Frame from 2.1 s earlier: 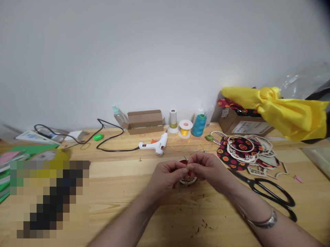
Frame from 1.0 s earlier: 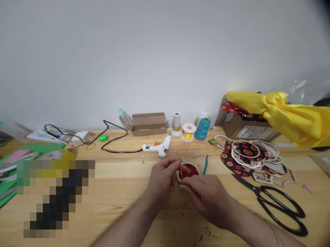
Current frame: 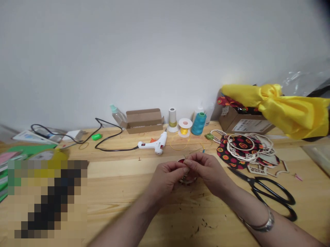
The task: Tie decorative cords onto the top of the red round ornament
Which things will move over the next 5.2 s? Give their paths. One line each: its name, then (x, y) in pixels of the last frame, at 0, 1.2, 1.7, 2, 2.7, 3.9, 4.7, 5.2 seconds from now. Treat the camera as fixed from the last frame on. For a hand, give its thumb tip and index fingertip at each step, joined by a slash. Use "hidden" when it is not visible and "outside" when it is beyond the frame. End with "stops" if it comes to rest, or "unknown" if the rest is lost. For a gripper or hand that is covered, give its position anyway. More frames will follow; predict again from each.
thin gold decorative cord: (186, 165) (186, 163) (185, 163) (187, 162) (192, 158) (186, 164) (184, 165) (182, 162)
left hand: (189, 168)/(192, 170) (189, 165)/(192, 168) (189, 165)/(190, 169) (185, 163)/(186, 166) (194, 179)/(194, 182) (188, 166)/(191, 171) (188, 166)/(190, 173) (182, 161)/(182, 163)
right hand: (185, 161)/(187, 164) (185, 161)/(185, 164) (186, 163)/(189, 165) (190, 157)/(191, 162) (192, 152)/(195, 161) (184, 161)/(188, 166) (184, 161)/(187, 166) (186, 164)/(184, 165)

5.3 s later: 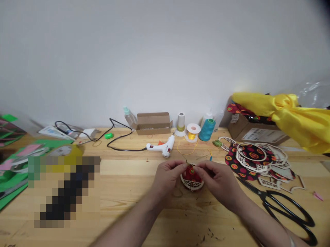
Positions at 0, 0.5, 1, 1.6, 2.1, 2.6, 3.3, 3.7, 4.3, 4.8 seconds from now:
thin gold decorative cord: (190, 165) (184, 170) (192, 164) (194, 167) (195, 167) (193, 166) (193, 167) (198, 166) (198, 162) (193, 170)
left hand: (189, 164)/(189, 167) (187, 162)/(186, 167) (192, 167)/(192, 169) (197, 172)/(198, 174) (197, 171)/(200, 172) (196, 169)/(198, 172) (194, 167)/(194, 170) (197, 175)/(199, 180) (193, 172)/(194, 176) (196, 174)/(200, 166)
right hand: (195, 170)/(192, 173) (190, 189)/(188, 193) (198, 166)/(196, 168) (193, 166)/(197, 170) (195, 165)/(198, 169) (194, 163)/(196, 172) (194, 166)/(197, 169) (200, 160)/(202, 165) (198, 162)/(202, 167) (192, 169)/(197, 173)

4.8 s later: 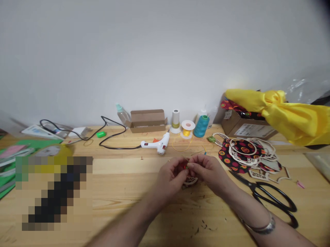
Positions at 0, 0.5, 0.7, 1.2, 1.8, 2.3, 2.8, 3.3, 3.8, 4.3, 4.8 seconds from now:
thin gold decorative cord: (187, 166) (188, 166) (188, 166) (187, 166) (181, 167) (187, 161) (190, 162) (186, 163) (189, 162) (195, 163) (193, 158)
left hand: (190, 169)/(194, 162) (192, 168)/(194, 171) (192, 167)/(193, 172) (191, 167)/(191, 171) (182, 158)/(182, 161) (189, 163)/(190, 166) (192, 166)/(195, 169) (190, 164)/(191, 168) (191, 164)/(188, 169) (192, 174)/(196, 175) (179, 163)/(182, 162)
right hand: (187, 165)/(191, 169) (187, 165)/(191, 169) (188, 165)/(191, 168) (187, 165)/(189, 167) (185, 179)/(182, 183) (191, 160)/(189, 163) (189, 159)/(192, 164) (186, 162)/(187, 163) (190, 160)/(192, 165) (194, 155)/(197, 162) (192, 157)/(197, 163)

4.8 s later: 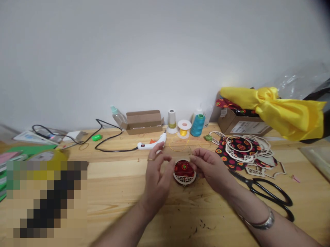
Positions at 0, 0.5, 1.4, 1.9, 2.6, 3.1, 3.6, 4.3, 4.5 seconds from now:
thin gold decorative cord: (189, 157) (185, 165) (184, 166) (184, 164) (183, 161) (177, 170) (183, 167) (186, 164) (186, 163)
left hand: (175, 163)/(178, 162) (185, 168)/(189, 166) (188, 168)/(190, 170) (186, 166)/(189, 168) (184, 164)/(185, 166) (179, 161)/(179, 164) (185, 165)/(186, 168) (189, 167)/(191, 168) (189, 169)/(190, 171)
right hand: (188, 156)/(193, 162) (186, 162)/(187, 168) (184, 164)/(187, 167) (183, 162)/(186, 165) (187, 159)/(185, 166) (180, 193)/(179, 198) (184, 163)/(187, 167) stops

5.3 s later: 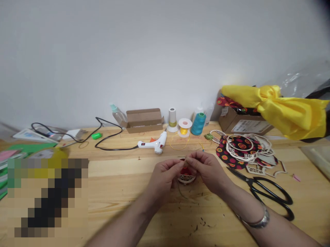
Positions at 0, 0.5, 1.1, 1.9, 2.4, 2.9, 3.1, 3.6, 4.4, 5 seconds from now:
thin gold decorative cord: (185, 161) (186, 162) (183, 163) (186, 159) (188, 159) (185, 164) (185, 163) (184, 163) (176, 166) (185, 163)
left hand: (186, 163)/(190, 167) (188, 164)/(189, 165) (185, 162)/(187, 164) (183, 163)/(182, 167) (184, 166)/(186, 169) (186, 166)/(190, 168) (187, 166)/(190, 169) (185, 164)/(188, 166) (178, 157)/(177, 162) (188, 166)/(191, 169)
right hand: (186, 159)/(188, 164) (185, 159)/(188, 164) (183, 162)/(185, 162) (189, 157)/(190, 160) (187, 158)/(191, 161) (184, 161)/(187, 165) (184, 162)/(187, 165) (184, 160)/(185, 164) (180, 193)/(179, 193) (185, 160)/(186, 163)

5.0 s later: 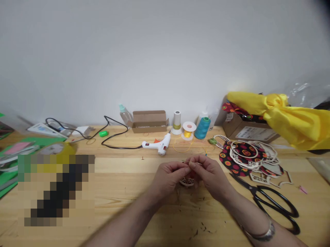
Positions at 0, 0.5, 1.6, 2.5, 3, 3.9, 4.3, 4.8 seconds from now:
thin gold decorative cord: (189, 165) (190, 163) (187, 166) (194, 165) (198, 158) (189, 166) (190, 167) (188, 166)
left hand: (191, 168)/(195, 172) (192, 167)/(196, 169) (192, 166)/(191, 173) (194, 173)/(195, 176) (182, 171)/(191, 169) (192, 168)/(196, 169) stops
right hand: (189, 162)/(189, 165) (191, 161)/(193, 164) (187, 166)/(192, 170) (194, 156)/(197, 163) (201, 155)/(204, 162) (187, 163)/(192, 168) (189, 166)/(193, 168) (187, 164)/(189, 167)

